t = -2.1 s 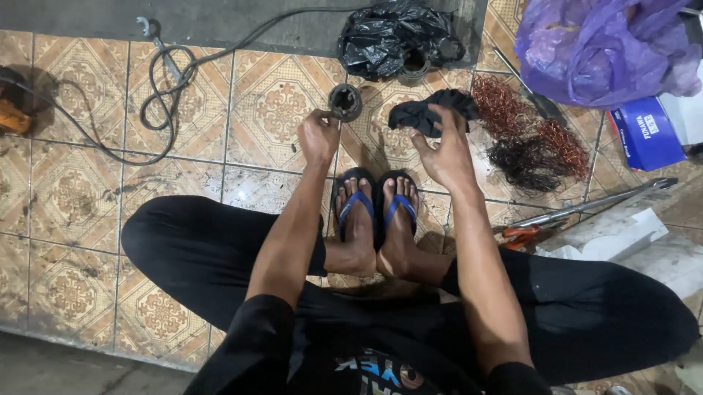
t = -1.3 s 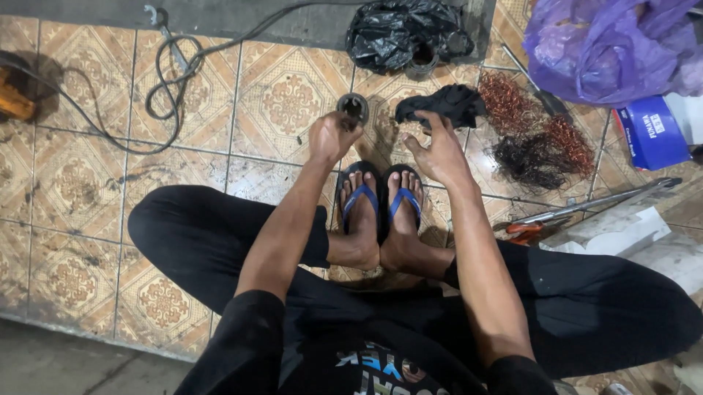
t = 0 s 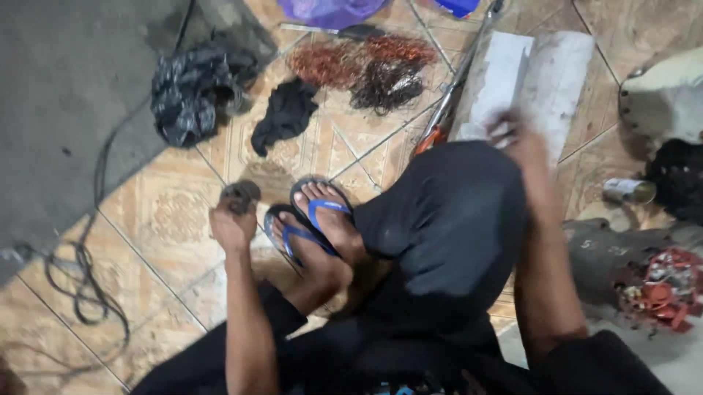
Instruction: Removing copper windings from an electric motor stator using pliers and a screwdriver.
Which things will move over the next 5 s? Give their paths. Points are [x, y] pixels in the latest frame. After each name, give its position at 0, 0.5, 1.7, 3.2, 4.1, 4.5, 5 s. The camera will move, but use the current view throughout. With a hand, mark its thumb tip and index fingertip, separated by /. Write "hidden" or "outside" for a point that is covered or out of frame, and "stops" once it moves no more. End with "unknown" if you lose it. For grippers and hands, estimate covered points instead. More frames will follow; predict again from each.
dark cylindrical motor stator: [238, 197] [244, 201] [245, 206] [265, 182] [277, 176] [280, 179] [289, 190]
left hand: [251, 202]/[243, 203] [259, 203]/[246, 207] [251, 209]/[255, 215] [253, 196]/[240, 171] [279, 187]/[272, 169] [278, 185]/[275, 172] [278, 189]/[277, 194]
right hand: [493, 135]/[493, 121] [405, 176]/[410, 165] [256, 213]/[231, 191] [270, 199]/[259, 168] [272, 192]/[261, 167] [274, 197]/[263, 170] [289, 210]/[273, 176]

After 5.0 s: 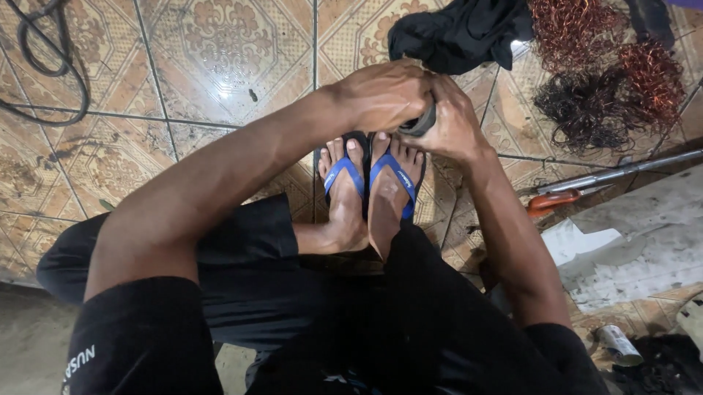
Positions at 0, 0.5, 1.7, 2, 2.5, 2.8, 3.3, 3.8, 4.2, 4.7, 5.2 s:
dark cylindrical motor stator: [420, 114] [420, 110] [417, 101] [421, 108] [429, 103] [419, 101] [407, 101] [411, 102] [410, 99] [406, 100] [413, 101]
left hand: [410, 102]/[401, 105] [410, 109]/[437, 73] [417, 95]/[416, 42] [410, 97]/[426, 84] [410, 101]/[422, 90] [410, 97]/[409, 113] [407, 105]/[402, 90] [395, 93]/[402, 81] [396, 81]/[402, 75] [380, 69]/[377, 59] [388, 82]/[393, 66]
right hand: [397, 135]/[418, 77] [397, 132]/[418, 78] [401, 132]/[420, 76] [394, 126]/[422, 80] [399, 119]/[423, 75] [401, 111]/[419, 72] [396, 118]/[412, 71] [386, 115]/[413, 75] [388, 124]/[422, 69] [394, 127]/[415, 72] [394, 122]/[427, 73]

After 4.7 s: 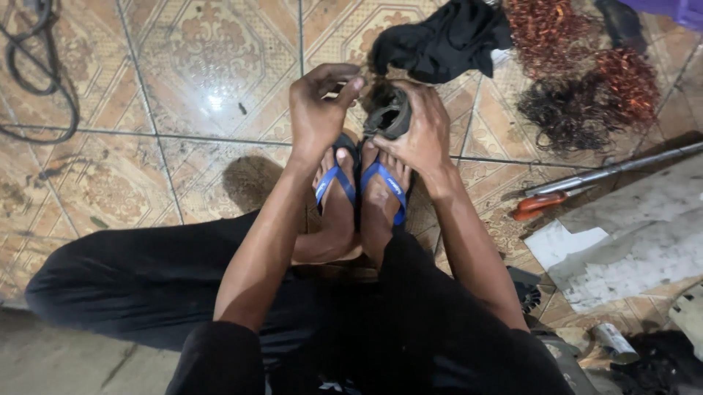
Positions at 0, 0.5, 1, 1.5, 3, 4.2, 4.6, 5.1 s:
dark cylindrical motor stator: [387, 112] [394, 113] [402, 115] [404, 113] [401, 109] [397, 119] [398, 112] [402, 118]
left hand: [360, 83]/[356, 75] [368, 96]/[372, 81] [385, 127]/[402, 114] [405, 107]/[403, 107] [382, 110]/[390, 99] [397, 126]/[386, 129] [405, 123]/[387, 129] [411, 127]/[394, 127]

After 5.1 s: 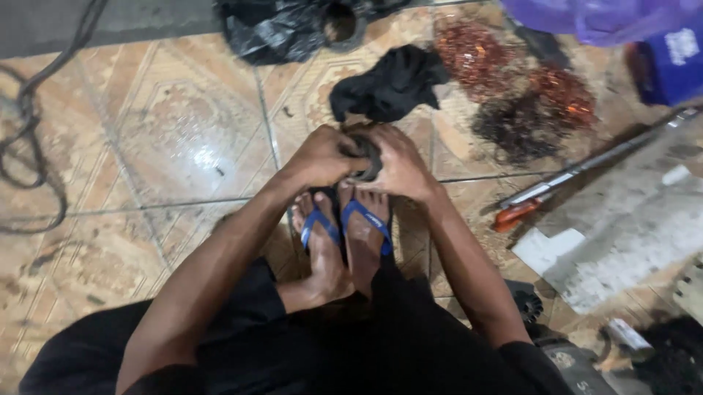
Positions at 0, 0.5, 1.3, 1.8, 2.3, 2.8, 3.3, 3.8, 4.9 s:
dark cylindrical motor stator: [362, 158] [365, 152] [374, 168] outside outside [534, 344] [520, 236] [520, 211] [535, 185]
left hand: [371, 165]/[358, 166] [362, 165]/[359, 153] [391, 182]/[373, 176] unknown
right hand: [348, 186]/[353, 133] [348, 185]/[359, 129] [374, 178]/[366, 134] outside/[563, 354] outside [466, 341]/[552, 273] [454, 245]/[560, 158] [459, 222]/[552, 132] [461, 209]/[559, 106]

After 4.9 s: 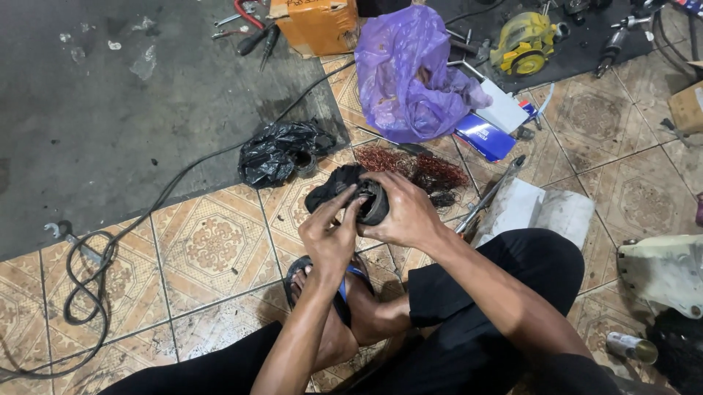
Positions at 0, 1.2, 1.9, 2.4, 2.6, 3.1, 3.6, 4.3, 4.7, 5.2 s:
dark cylindrical motor stator: [368, 202] [387, 183] [372, 212] [367, 217] [365, 221] [365, 218] [375, 205] [395, 229] [383, 246] [377, 236]
small curved dark insulation scrap: hidden [297, 192] [248, 218] stops
left hand: [362, 200]/[356, 190] [298, 198]/[298, 191] [356, 220]/[349, 192] [340, 213]/[343, 223] [345, 225]/[349, 225] [351, 225]/[348, 220] [350, 219]/[358, 221] [394, 315]/[362, 216] [370, 251]/[362, 223] [355, 233]/[353, 228]
right hand: [355, 230]/[364, 178] [374, 212]/[379, 163] [366, 243]/[358, 190] [358, 248]/[353, 191] [353, 250]/[350, 194] [357, 245]/[355, 193] [355, 234]/[361, 178] [380, 254]/[410, 195] [377, 258]/[391, 223] [368, 256]/[382, 197]

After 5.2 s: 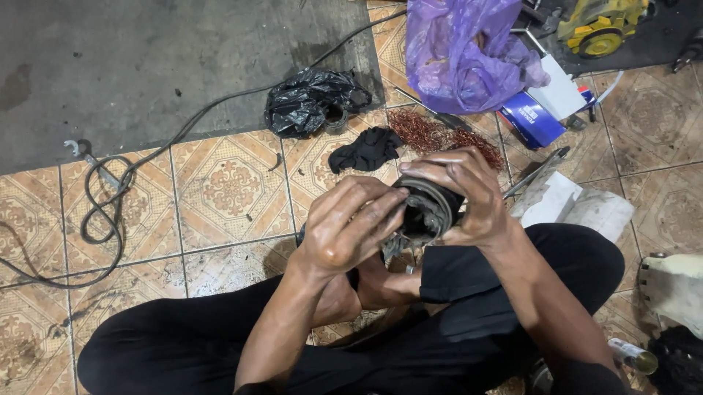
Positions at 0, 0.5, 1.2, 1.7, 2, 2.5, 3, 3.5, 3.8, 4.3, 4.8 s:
dark cylindrical motor stator: [426, 208] [425, 179] [423, 171] [416, 193] [409, 210] [400, 219] [407, 209] [403, 235] [392, 218] [396, 214] [389, 220]
left hand: [402, 201]/[401, 195] [405, 204]/[402, 193] [386, 196]/[398, 156] [376, 200]/[394, 200] [386, 203]/[390, 200] [389, 182]/[389, 175] [395, 187]/[394, 157] [358, 168]/[358, 162] [258, 158]/[254, 155] [342, 171]/[342, 169] [378, 223]/[376, 216]
right hand: [408, 228]/[443, 166] [396, 206]/[429, 119] [399, 203]/[425, 113] [399, 230]/[402, 136] [405, 250]/[388, 150] [398, 261]/[380, 171] [401, 244]/[425, 128] [407, 275]/[401, 148] [390, 256]/[400, 144] [384, 234]/[420, 142] [386, 249]/[388, 162]

